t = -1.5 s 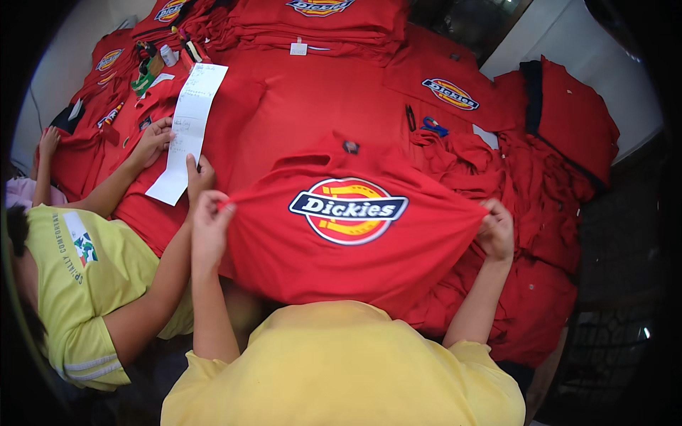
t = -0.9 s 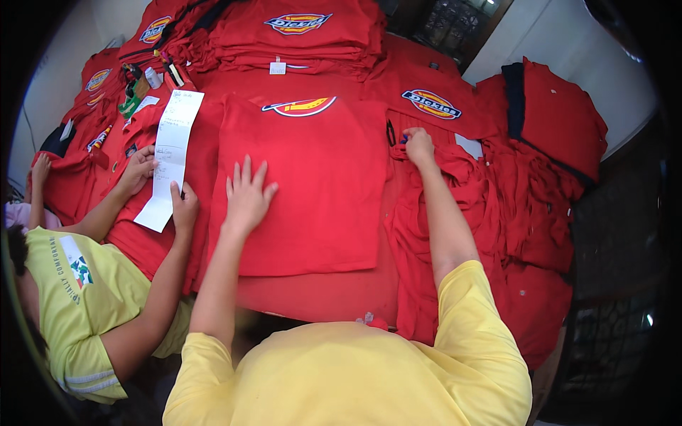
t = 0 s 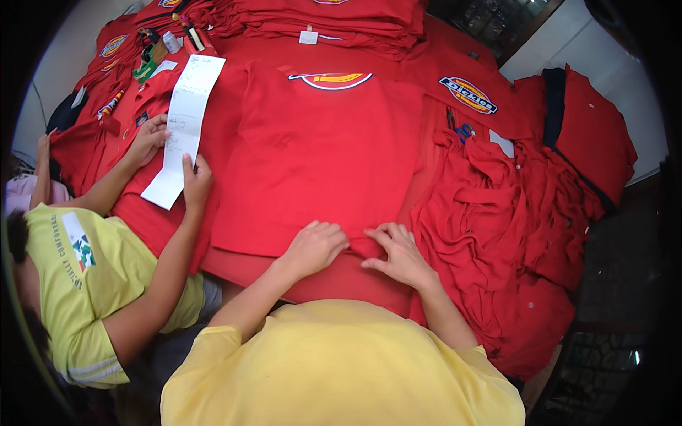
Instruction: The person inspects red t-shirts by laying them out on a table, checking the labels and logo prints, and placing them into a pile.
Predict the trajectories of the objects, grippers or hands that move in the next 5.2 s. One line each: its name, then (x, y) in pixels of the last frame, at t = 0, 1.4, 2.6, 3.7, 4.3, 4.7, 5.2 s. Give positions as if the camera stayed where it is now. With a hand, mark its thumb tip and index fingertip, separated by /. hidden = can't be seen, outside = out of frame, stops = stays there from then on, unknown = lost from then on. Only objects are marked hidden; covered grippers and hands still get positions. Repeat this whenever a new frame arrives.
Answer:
red Dickies sleeveless t-shirt: (325, 165) (331, 163) (320, 172) (325, 163) (345, 165) (320, 154) (336, 360)
left hand: (345, 251)/(343, 241) (240, 256)/(243, 247) (263, 220)/(252, 197) (364, 240)/(362, 217) (314, 165)/(316, 153) (225, 119)/(245, 77) (68, 317)/(53, 296)
right hand: (376, 246)/(375, 231) (446, 188)/(443, 183) (269, 138)/(275, 108) (384, 206)/(363, 189) (373, 268)/(370, 250) (352, 242)/(363, 238) (590, 303)/(592, 297)

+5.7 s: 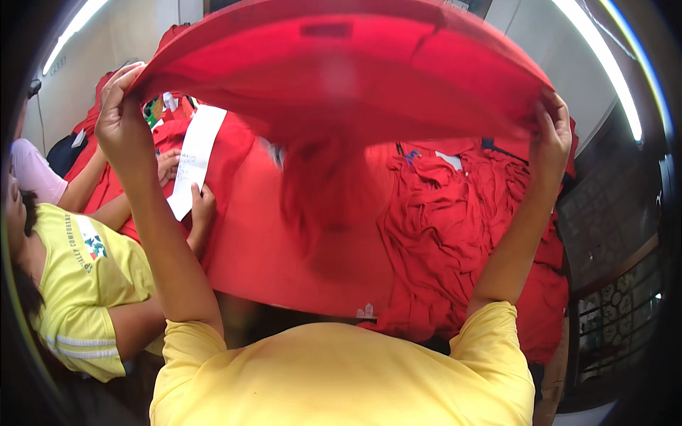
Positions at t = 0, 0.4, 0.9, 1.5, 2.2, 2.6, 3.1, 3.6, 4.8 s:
red Dickies sleeveless t-shirt: (330, 101) (320, 198) (316, 226) (315, 237) (316, 218) (317, 214) (317, 219) (311, 219) (319, 209)
black thread snips: (400, 149) (400, 149) (400, 149) (400, 149) (400, 149) (400, 149) (400, 149) (400, 149) (367, 150)
left hand: (137, 96)/(148, 74) (193, 224)/(204, 218) (301, 264)/(302, 248) (300, 274)/(298, 254) (326, 191)/(328, 177) (326, 179)/(327, 164) (311, 193)/(303, 172) (333, 235)/(334, 224) (339, 166)/(333, 162)
right hand: (537, 109)/(536, 92) (446, 241)/(450, 227) (373, 271)/(376, 255) (350, 283)/(350, 264) (347, 191)/(345, 180) (348, 183)/(346, 171) (367, 172)/(363, 162) (381, 173)/(378, 170) (369, 157)/(367, 147)

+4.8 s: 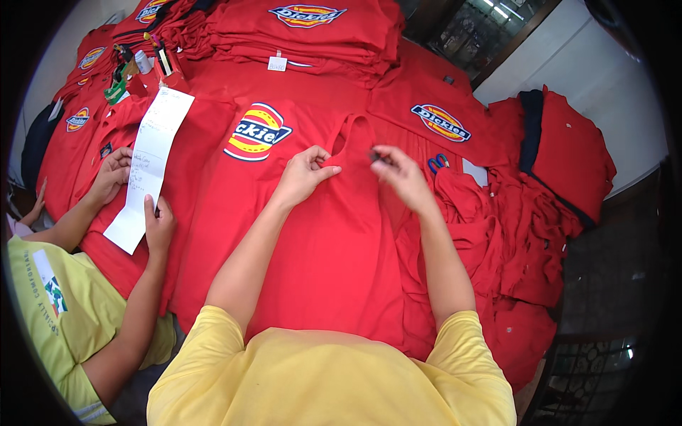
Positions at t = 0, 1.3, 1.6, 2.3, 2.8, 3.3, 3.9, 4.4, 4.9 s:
red Dickies sleeveless t-shirt: (304, 224) (297, 229) (296, 229) (295, 227) (295, 225) (282, 233) (374, 263) (201, 268) (285, 263)
black thread snips: (377, 158) (361, 172) (359, 172) (361, 175) (430, 159) (434, 169) stops
left hand: (336, 170)/(329, 163) (339, 170)/(339, 164) (339, 169)/(340, 163) (342, 172)/(343, 167) (311, 156)/(306, 146) (207, 308)/(186, 289) (274, 374)/(255, 356) unknown
right hand: (378, 165)/(377, 149) (353, 175)/(358, 169) (351, 177)/(357, 171) (354, 178)/(358, 172) (430, 164)/(437, 153) (267, 148)/(252, 142) (484, 105)/(477, 91) (463, 8)/outside (399, 187)/(395, 170)

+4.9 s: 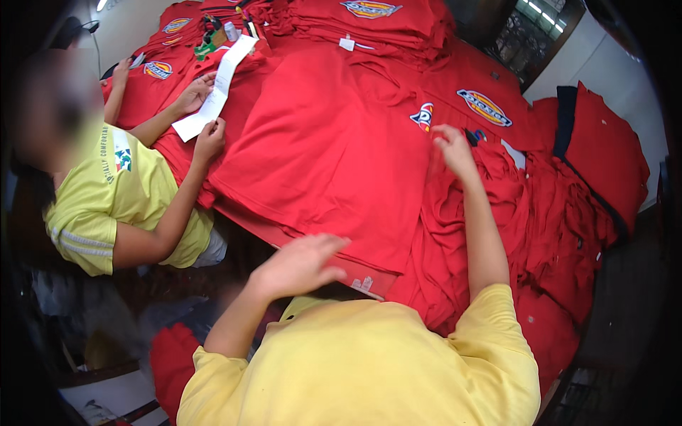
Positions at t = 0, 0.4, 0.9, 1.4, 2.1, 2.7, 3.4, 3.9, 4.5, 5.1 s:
red Dickies sleeveless t-shirt: (325, 160) (323, 155) (326, 175) (329, 176) (329, 180) (331, 174) (338, 161) (334, 169) (329, 165) (328, 167)
left hand: (339, 273)/(343, 239) (301, 187)/(304, 174) (286, 225)/(287, 201) (312, 203)/(320, 183) (310, 216)/(317, 197) (318, 180)/(320, 158) (339, 132)/(344, 116) (337, 149)/(341, 131) (297, 217)/(298, 189) (319, 200)/(325, 183)
right hand: (435, 142)/(433, 128) (348, 226)/(360, 199) (360, 264)/(374, 238) (338, 225)/(346, 202) (333, 237)/(343, 216) (350, 194)/(359, 177) (362, 144)/(368, 126) (360, 157)/(363, 140) (359, 246)/(377, 222) (366, 214)/(367, 205)

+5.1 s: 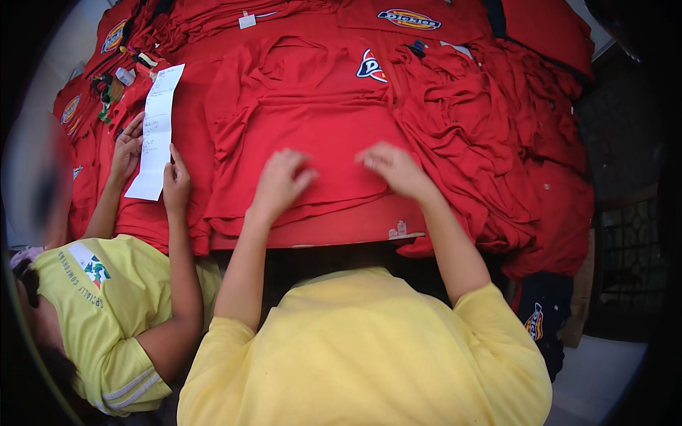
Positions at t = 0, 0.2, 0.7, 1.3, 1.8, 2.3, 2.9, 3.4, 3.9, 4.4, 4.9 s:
red Dickies sleeveless t-shirt: (309, 138) (312, 137) (305, 130) (394, 292) outside (329, 129) (322, 137) (318, 133) (320, 141) stops
left hand: (310, 178)/(305, 159) (324, 203)/(320, 182) (206, 101)/(213, 88) (121, 401)/(122, 405) unknown
right hand: (365, 165)/(358, 157) (353, 228)/(341, 223) (329, 223)/(323, 202) (590, 162)/(576, 147) unknown

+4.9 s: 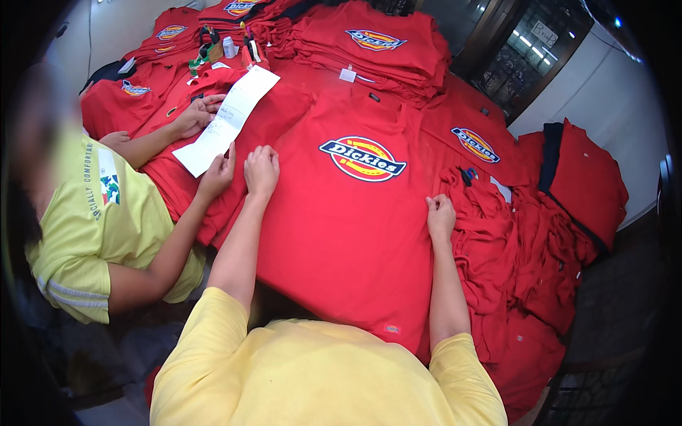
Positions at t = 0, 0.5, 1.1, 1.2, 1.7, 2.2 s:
red Dickies sleeveless t-shirt: (346, 218) (335, 207) (341, 217) (344, 217) (358, 221) (397, 179)
left hand: (278, 157)/(272, 153) (286, 151)/(282, 151) (314, 187)/(308, 184) (320, 188)/(312, 183) (259, 82)/(258, 80) (181, 50)/(187, 41)
right hand: (428, 198)/(435, 201) (372, 223)/(376, 209) (381, 222)/(393, 220) (383, 218)/(394, 220) (509, 204)/(512, 200) (588, 213)/(584, 199)

